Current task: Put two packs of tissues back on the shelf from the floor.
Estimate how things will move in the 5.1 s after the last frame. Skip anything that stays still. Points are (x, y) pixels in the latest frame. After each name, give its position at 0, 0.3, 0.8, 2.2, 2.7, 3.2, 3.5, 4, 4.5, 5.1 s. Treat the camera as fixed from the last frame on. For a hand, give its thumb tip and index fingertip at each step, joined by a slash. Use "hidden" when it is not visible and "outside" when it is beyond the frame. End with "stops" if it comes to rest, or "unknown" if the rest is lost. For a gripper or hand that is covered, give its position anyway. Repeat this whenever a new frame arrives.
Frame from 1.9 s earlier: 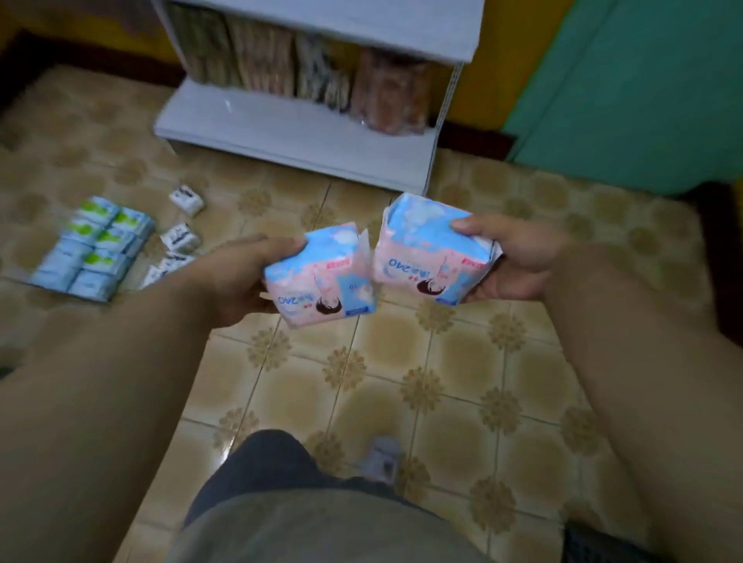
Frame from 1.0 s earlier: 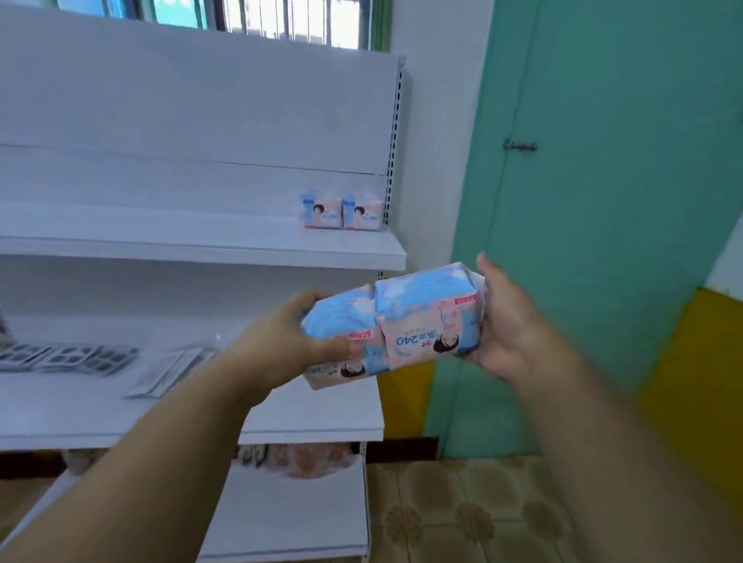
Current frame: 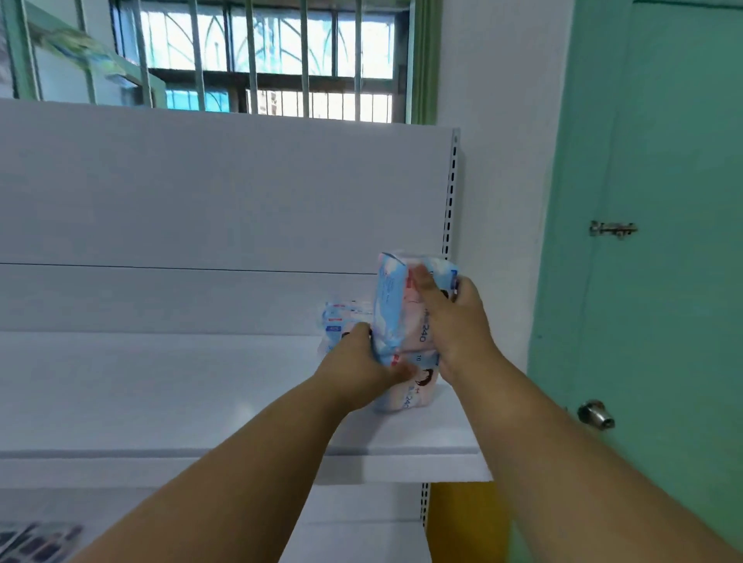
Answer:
pink and blue tissue pack: (409, 383) (399, 378) (418, 365) (410, 350) hidden hidden hidden hidden hidden hidden
pink and blue tissue pack: (412, 308) (395, 296) (326, 353) (359, 356) (348, 356) stops
left hand: (426, 364)/(393, 335) (395, 317)/(353, 260) (327, 345)/(299, 334) (346, 389)/(309, 346) unknown
right hand: (416, 255)/(425, 274) (407, 309)/(415, 293) (404, 371)/(400, 321) (383, 385)/(404, 329) unknown

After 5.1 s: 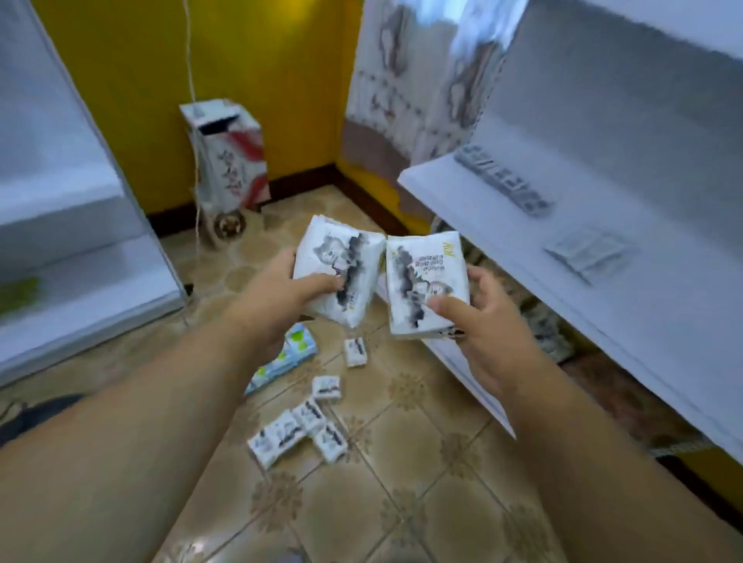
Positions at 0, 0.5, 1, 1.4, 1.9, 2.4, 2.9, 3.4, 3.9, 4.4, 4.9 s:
white cat-print tissue pack: (339, 269) outside outside outside outside outside outside stops
white cat-print tissue pack: (426, 283) outside outside outside outside outside outside stops
white cat-print tissue pack: hidden hidden hidden hidden hidden hidden hidden hidden hidden (282, 427) (247, 462)
left hand: (344, 286)/(331, 261) outside outside outside outside outside outside (612, 178)/(632, 126) (265, 376)/(271, 344) (269, 426)/(258, 423) (238, 459)/(229, 465)
right hand: (422, 305)/(442, 271) outside outside outside outside outside outside (645, 167)/(664, 108) (294, 361)/(297, 326) (288, 414)/(296, 403) (266, 448)/(262, 448)

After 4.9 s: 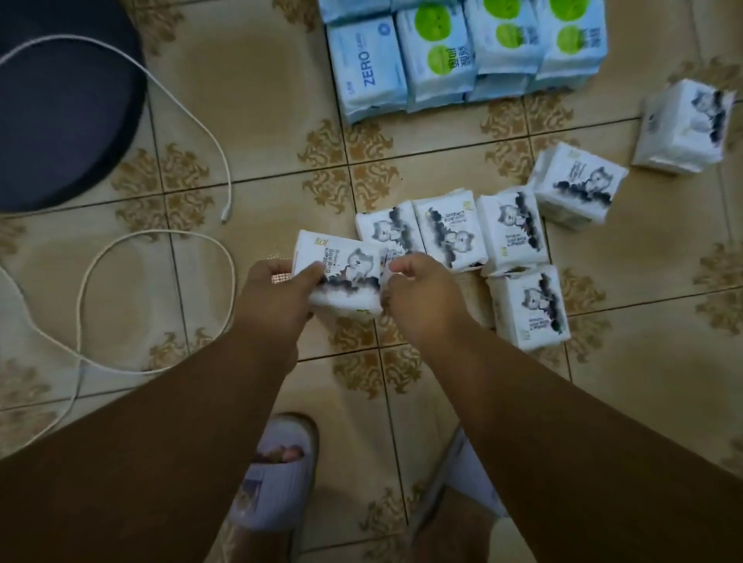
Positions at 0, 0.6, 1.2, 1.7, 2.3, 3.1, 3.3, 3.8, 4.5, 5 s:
white cat-print tissue pack: (340, 273) (284, 284) hidden hidden hidden hidden hidden hidden hidden hidden
white cat-print tissue pack: (389, 236) (353, 277) hidden hidden hidden hidden hidden hidden hidden hidden
left hand: (321, 262)/(300, 266) (282, 276)/(274, 272) unknown
right hand: (393, 272)/(382, 266) (347, 253)/(387, 241) unknown

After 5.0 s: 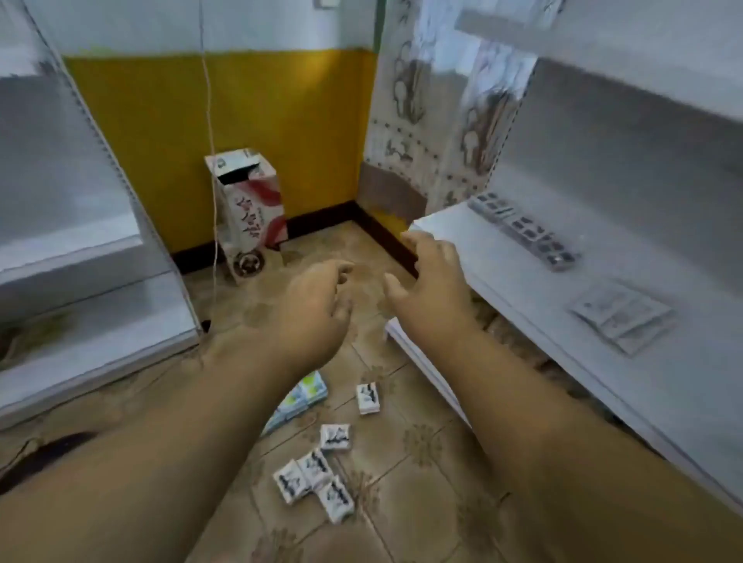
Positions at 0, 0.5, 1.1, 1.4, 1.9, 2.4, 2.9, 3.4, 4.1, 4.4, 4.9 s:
white cat-print tissue pack: (291, 481) (291, 481) (287, 489) (284, 495) (325, 391) outside outside outside outside outside outside
white cat-print tissue pack: (336, 499) (336, 499) (327, 511) (328, 497) (386, 400) hidden hidden outside outside outside outside
left hand: (351, 289)/(354, 258) (284, 470)/(285, 457) (297, 493)/(286, 506) (285, 503)/(277, 507) (319, 377)/(313, 366) outside outside outside outside outside (648, 305)/(654, 242)
right hand: (387, 273)/(401, 232) (308, 462)/(313, 439) (320, 513)/(334, 493) (323, 489)/(343, 467) (377, 383)/(402, 362) unknown

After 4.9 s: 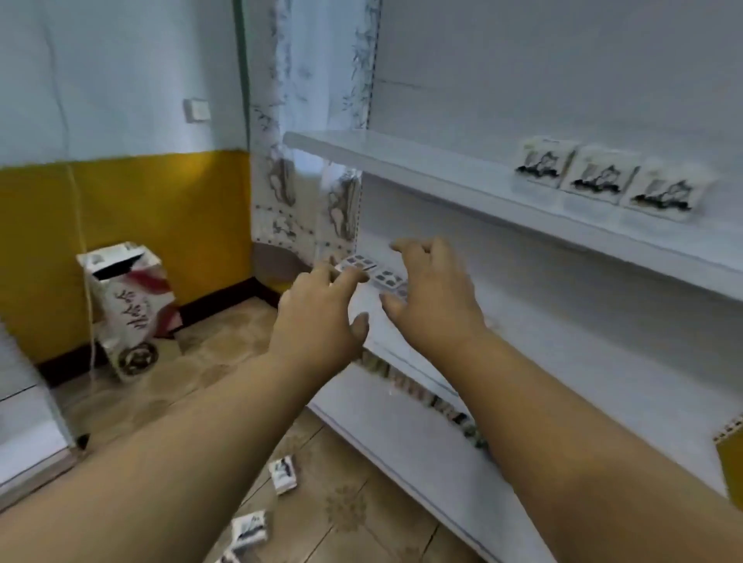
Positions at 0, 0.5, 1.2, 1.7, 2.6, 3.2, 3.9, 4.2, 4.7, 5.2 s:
white cat-print tissue pack: outside outside outside outside (142, 335) (409, 193) (529, 147) (529, 169) (541, 169) (529, 165)
white cat-print tissue pack: (250, 529) (250, 529) (240, 535) (251, 537) (237, 321) (520, 216) (615, 161) (586, 185) (589, 181) (598, 169)
left hand: (365, 312)/(362, 274) (154, 481)/(156, 448) outside (196, 560)/outside (133, 331)/(143, 339) (418, 210)/(397, 197) (511, 147)/(533, 107) (528, 177)/(551, 141) (540, 177)/(559, 144) (477, 191)/(483, 160)
right hand: (383, 291)/(394, 242) (184, 466)/(193, 418) (222, 549)/(240, 535) (235, 541)/(245, 542) (206, 334)/(233, 320) (508, 219)/(542, 214) (601, 161)/(651, 151) (580, 193)/(623, 163) (582, 190)/(604, 166) (501, 178)/(514, 147)

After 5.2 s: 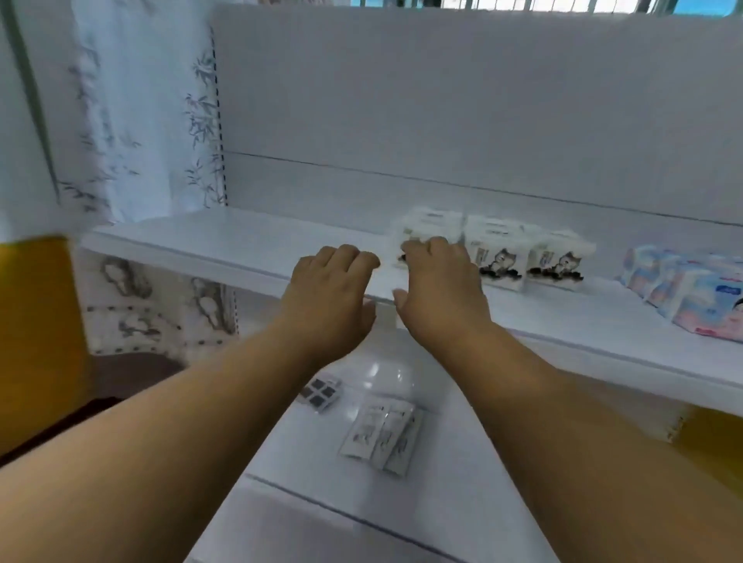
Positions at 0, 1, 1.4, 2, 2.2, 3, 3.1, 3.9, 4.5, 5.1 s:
white cat-print tissue pack: outside outside outside outside (59, 522) (601, 319) (601, 309) (572, 267) hidden hidden
left hand: (372, 304)/(371, 262) outside outside outside (32, 532)/outside (585, 321)/(564, 284) (589, 309)/(568, 277) (563, 280)/(561, 256) outside outside
right hand: (399, 285)/(406, 243) outside outside outside (60, 528)/(79, 510) (630, 325)/(697, 280) (625, 317)/(680, 278) (576, 274)/(607, 241) outside outside

